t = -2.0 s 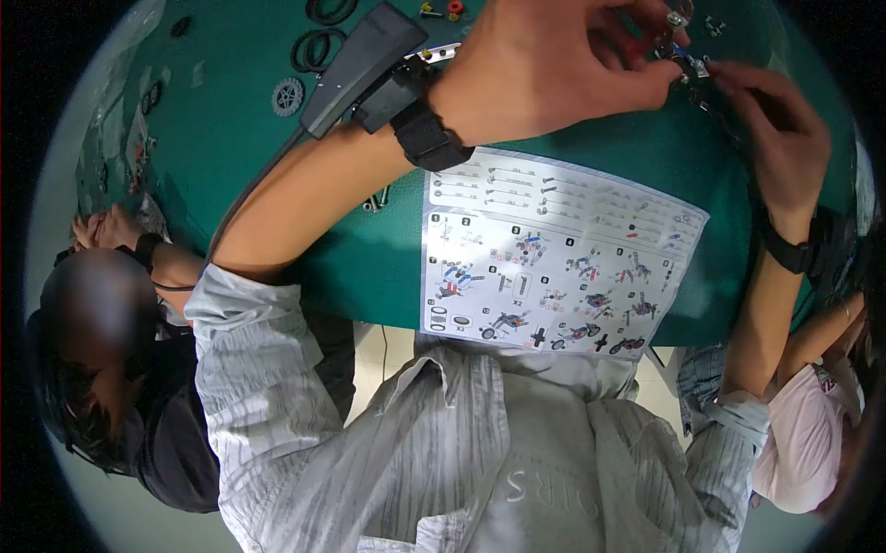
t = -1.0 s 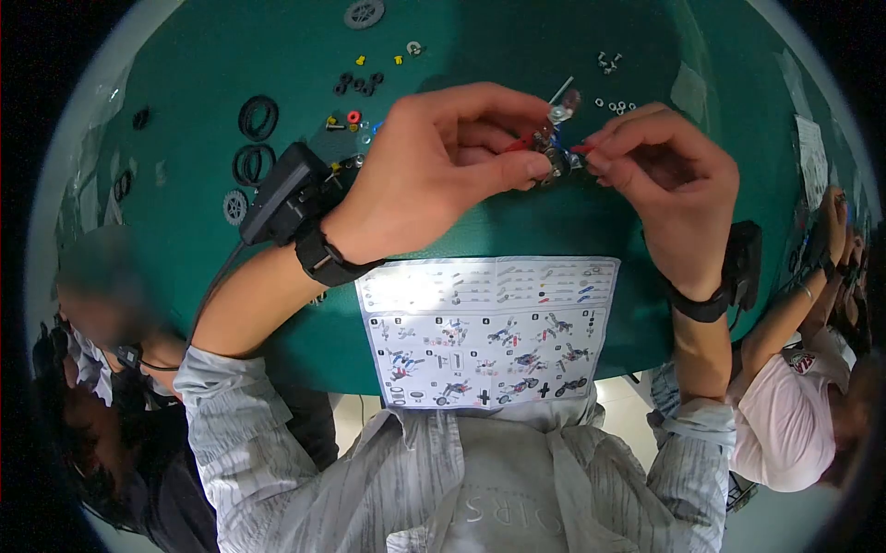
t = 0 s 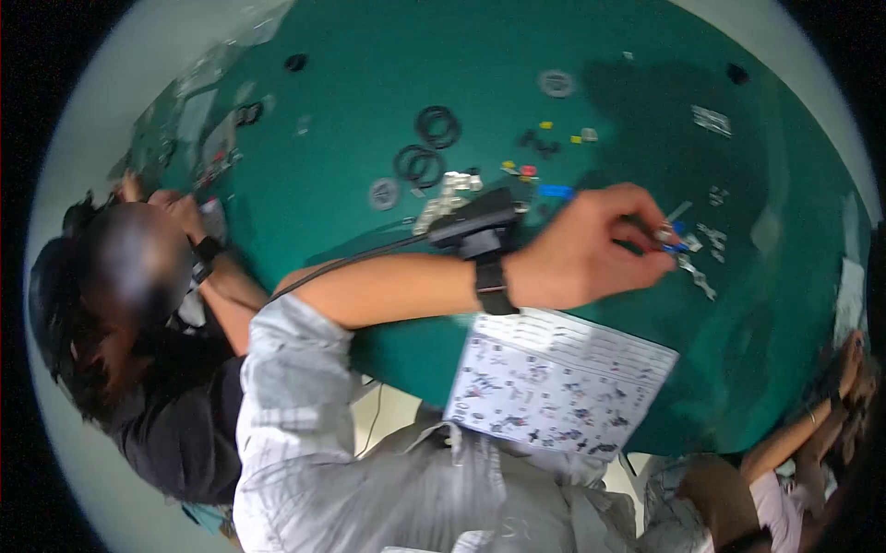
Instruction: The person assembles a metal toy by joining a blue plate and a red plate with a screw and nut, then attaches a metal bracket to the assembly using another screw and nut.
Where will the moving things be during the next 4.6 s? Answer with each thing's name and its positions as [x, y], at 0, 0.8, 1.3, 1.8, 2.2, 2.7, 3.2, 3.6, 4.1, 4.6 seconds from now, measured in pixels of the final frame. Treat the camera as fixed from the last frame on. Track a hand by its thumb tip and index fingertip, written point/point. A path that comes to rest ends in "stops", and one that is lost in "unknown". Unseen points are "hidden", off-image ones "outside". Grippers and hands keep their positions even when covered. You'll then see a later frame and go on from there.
metal toy assembly with blue plate: [671, 242] [676, 256] [677, 258] [675, 256] [673, 233] [675, 256] [689, 254] hidden hidden hidden
small red plate: hidden hidden hidden hidden [685, 266] [666, 275] [679, 265] [677, 260] hidden hidden
left hand: [660, 269]/[659, 238] [659, 274]/[668, 244] [656, 274]/[671, 244] [652, 278]/[670, 244] [652, 256]/[660, 223] [650, 283]/[664, 246] [644, 271]/[666, 239] [654, 266]/[665, 233] [661, 271]/[673, 242] [666, 245]/[672, 230]
right hand: [741, 526]/[767, 537] outside outside [786, 525]/[777, 532] [687, 278]/[694, 266] [667, 280]/[686, 280] [686, 273]/[706, 263] [679, 276]/[702, 264] [683, 278]/[707, 266] [687, 262]/[706, 245]

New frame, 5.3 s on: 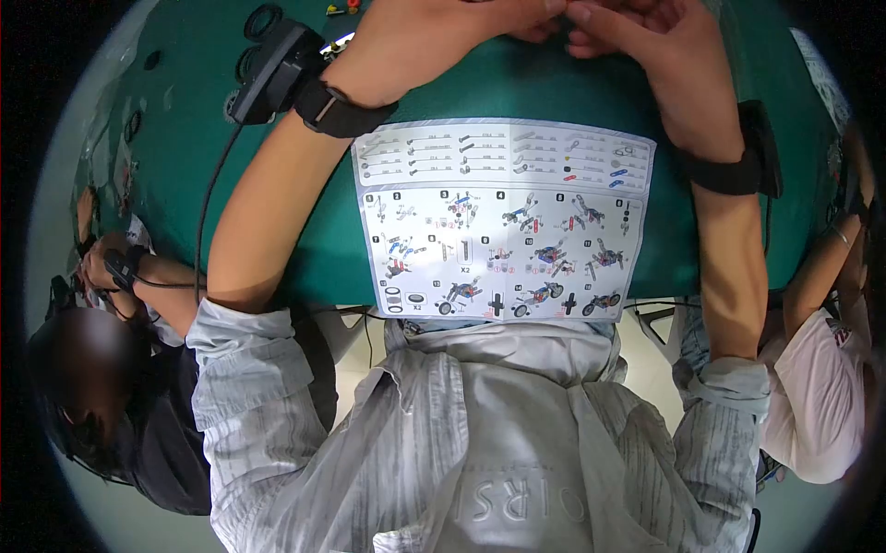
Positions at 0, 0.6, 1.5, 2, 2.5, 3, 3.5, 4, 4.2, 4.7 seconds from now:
metal toy assembly with blue plate: hidden outside outside outside outside outside [557, 7] [546, 9] [555, 5] [554, 9]
small red plate: hidden [561, 9] hidden hidden hidden hidden hidden hidden hidden [546, 34]
left hand: outside [540, 9]/outside outside outside [512, 6]/[523, 3] [532, 18]/[537, 10] [528, 39]/[543, 11] [528, 35]/[520, 14] [526, 37]/[523, 13] [523, 37]/[538, 12]
right hand: [583, 2]/outside [570, 15]/outside [581, 7]/[601, 0] [562, 16]/outside [543, 24]/outside [562, 31]/outside [565, 48]/[585, 1] [560, 40]/outside [556, 36]/outside [555, 41]/outside

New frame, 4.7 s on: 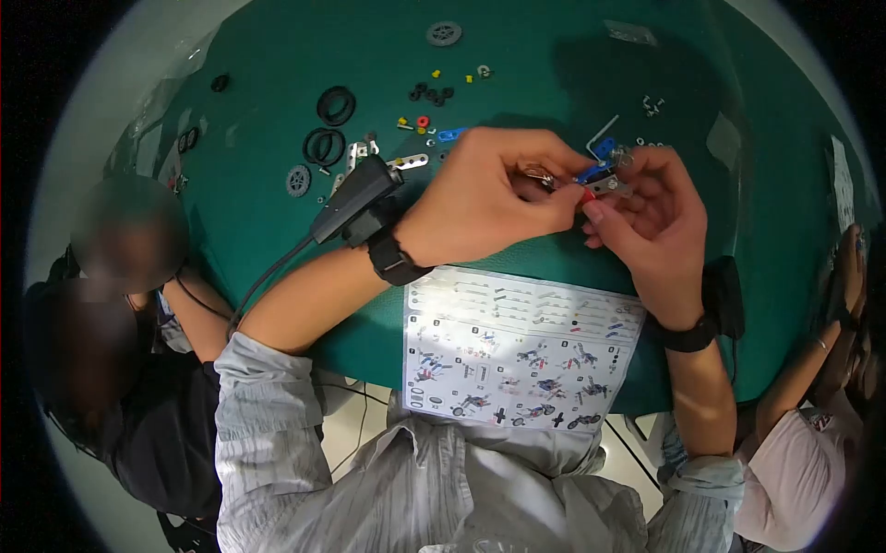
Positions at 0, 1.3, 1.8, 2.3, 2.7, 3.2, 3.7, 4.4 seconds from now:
left hand: [570, 198]/[585, 174] [567, 194]/[568, 184] [567, 193]/[567, 184] [564, 196]/[562, 185] [566, 196]/[564, 185] [548, 187]/[563, 174] [566, 193]/[582, 178] [565, 190]/[577, 179]

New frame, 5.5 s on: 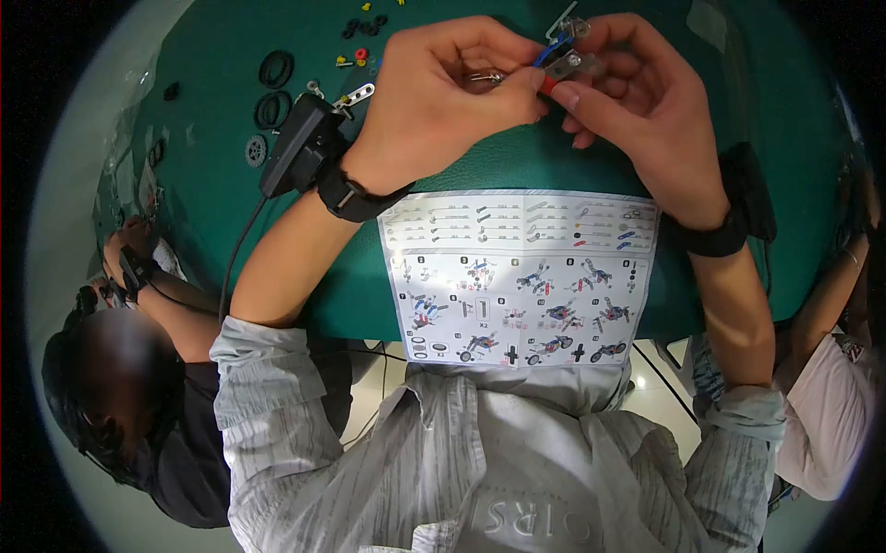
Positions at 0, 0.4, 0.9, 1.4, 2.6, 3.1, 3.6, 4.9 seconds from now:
right hand: [563, 94]/[581, 51] [566, 92]/[567, 41] stops

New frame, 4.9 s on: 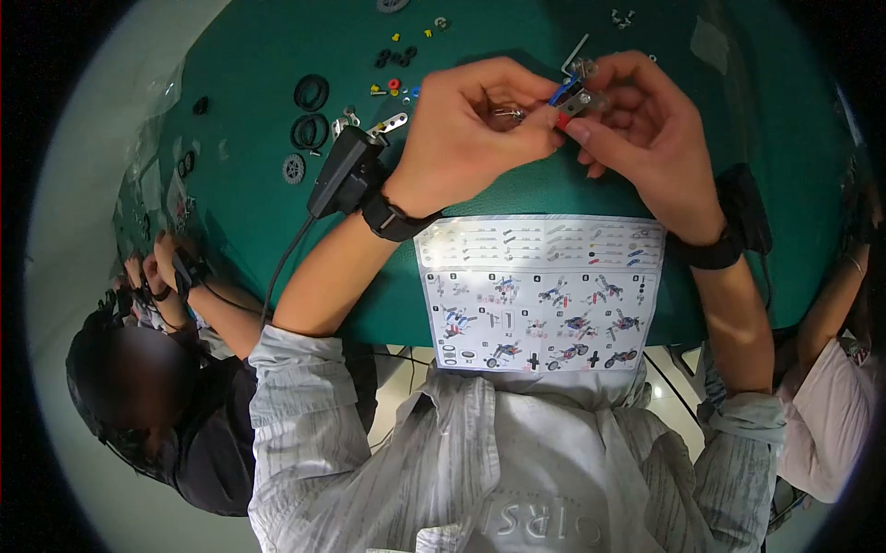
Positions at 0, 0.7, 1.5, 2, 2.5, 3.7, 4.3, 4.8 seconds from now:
left hand: [547, 116]/[557, 99] [547, 110]/[551, 99] [543, 114]/[557, 96] [545, 117]/[554, 102] [548, 120]/[552, 103] [538, 94]/[556, 87] [541, 103]/[559, 93] [546, 103]/[561, 92]
right hand: [578, 129]/[581, 80] [580, 133]/[593, 95] [579, 127]/[586, 86] [580, 130]/[588, 88] [593, 105]/[591, 80] [586, 113]/[588, 90] [577, 119]/[582, 87] [655, 141]/[660, 106]

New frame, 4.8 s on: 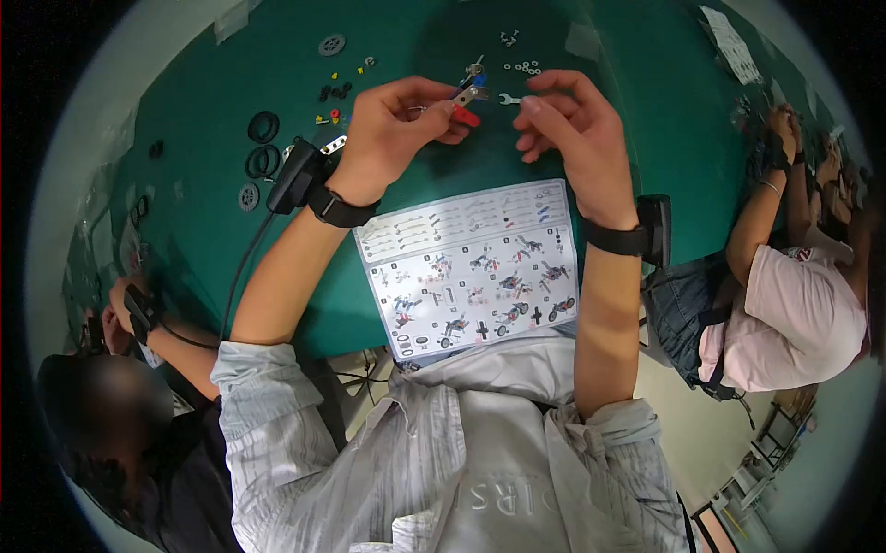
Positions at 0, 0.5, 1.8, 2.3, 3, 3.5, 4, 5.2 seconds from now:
metal toy assembly with blue plate: [468, 90] [469, 95] [448, 74] [449, 77] [456, 78] [465, 88] [465, 89] [471, 96]
small red plate: [465, 118] [469, 120] [455, 100] [456, 100] [459, 104] [463, 110] [461, 110] [469, 121]
left hand: [450, 103]/[460, 95] [456, 110]/[461, 99] [436, 93]/[442, 81] [438, 94]/[446, 83] [440, 96]/[445, 86] [447, 107]/[450, 93] [457, 109]/[453, 96] [454, 115]/[456, 102]
right hand: [527, 104]/[530, 85] [470, 144]/[473, 116] unknown

